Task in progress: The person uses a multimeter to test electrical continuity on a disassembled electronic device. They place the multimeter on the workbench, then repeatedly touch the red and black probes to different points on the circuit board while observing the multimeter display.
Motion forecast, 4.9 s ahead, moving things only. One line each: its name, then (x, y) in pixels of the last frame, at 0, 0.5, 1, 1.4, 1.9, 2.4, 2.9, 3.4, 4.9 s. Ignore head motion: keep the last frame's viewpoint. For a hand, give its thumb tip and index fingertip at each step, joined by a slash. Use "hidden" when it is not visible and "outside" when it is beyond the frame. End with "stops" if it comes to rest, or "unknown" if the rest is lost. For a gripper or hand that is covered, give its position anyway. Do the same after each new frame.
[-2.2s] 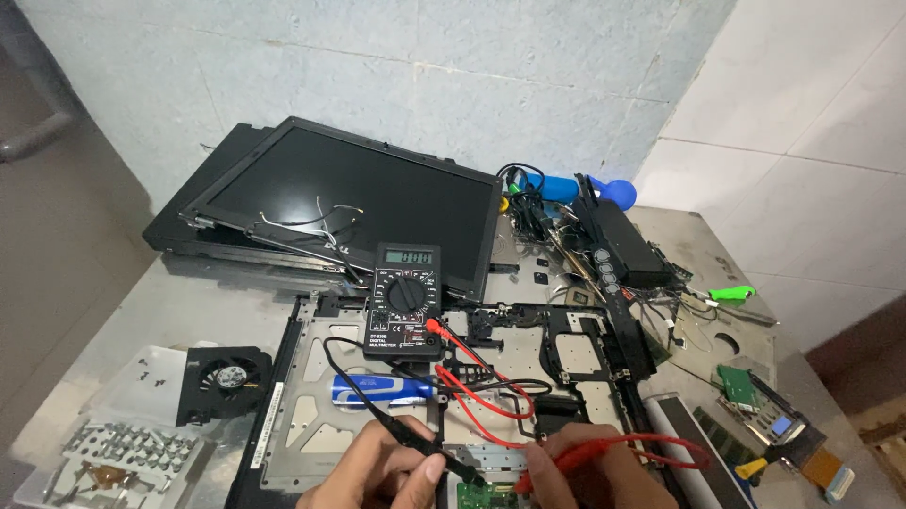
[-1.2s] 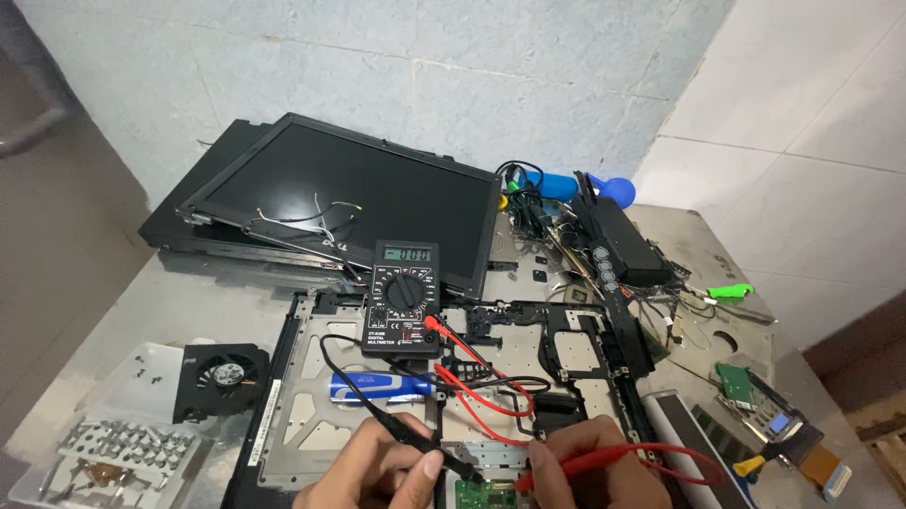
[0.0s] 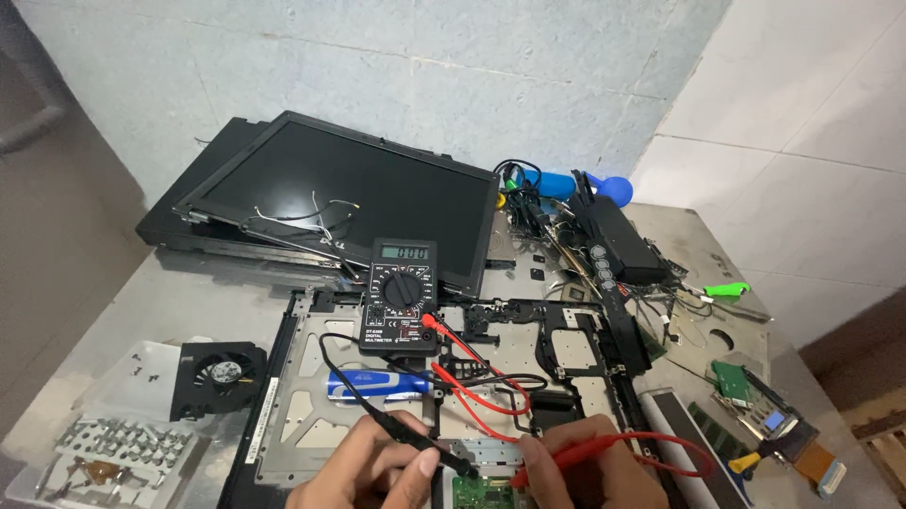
red multimeter probe: (562, 460) (560, 455) (557, 454) (555, 456) (547, 456) (542, 461) stops
left hand: (438, 449)/(430, 439) (438, 449)/(431, 438) (420, 443)/(414, 426) stops
right hand: (520, 438)/(535, 456) (521, 437)/(532, 453) (522, 435)/(531, 453) (521, 435)/(526, 454) (509, 439)/(520, 454) (503, 441)/(515, 456) (503, 439)/(516, 459) (504, 442)/(517, 461) (499, 447)/(514, 462)

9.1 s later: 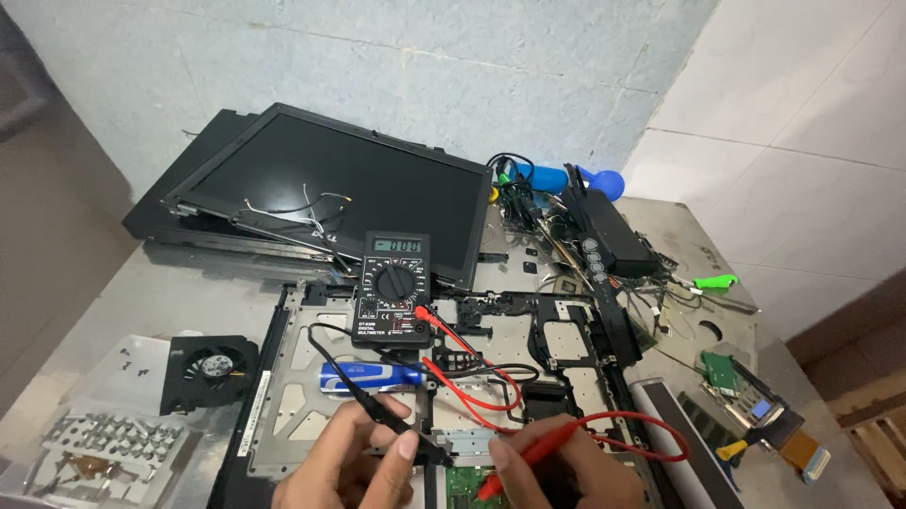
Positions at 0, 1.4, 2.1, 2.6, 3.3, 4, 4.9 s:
right hand: (492, 441)/(505, 459) (493, 440)/(500, 461) (494, 440)/(501, 462) (491, 441)/(501, 465) (493, 439)/(501, 459) (494, 440)/(503, 458) (476, 458)/(495, 472)

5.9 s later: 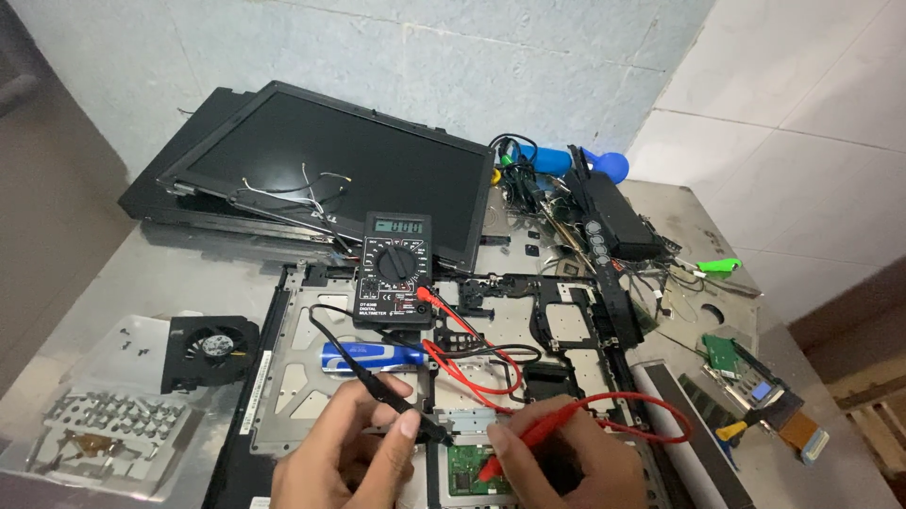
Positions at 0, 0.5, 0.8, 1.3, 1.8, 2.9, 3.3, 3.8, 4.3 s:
right hand: (492, 427)/(507, 445) (477, 443)/(498, 445) (482, 440)/(500, 443) (482, 439)/(498, 442) (488, 432)/(503, 437) (498, 423)/(512, 436) (500, 423)/(512, 434) (498, 429)/(512, 439) (499, 421)/(512, 433)

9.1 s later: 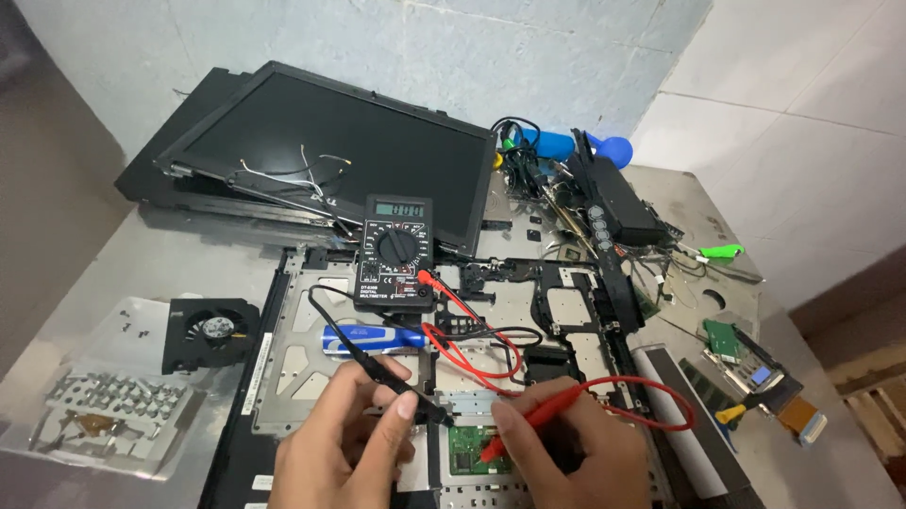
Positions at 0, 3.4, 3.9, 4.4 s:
red multimeter probe: (531, 421) hidden (613, 420) (554, 418)
left hand: (405, 397)/(404, 393) (399, 404)/(397, 397) (397, 403)/(396, 398) (395, 403)/(389, 407)

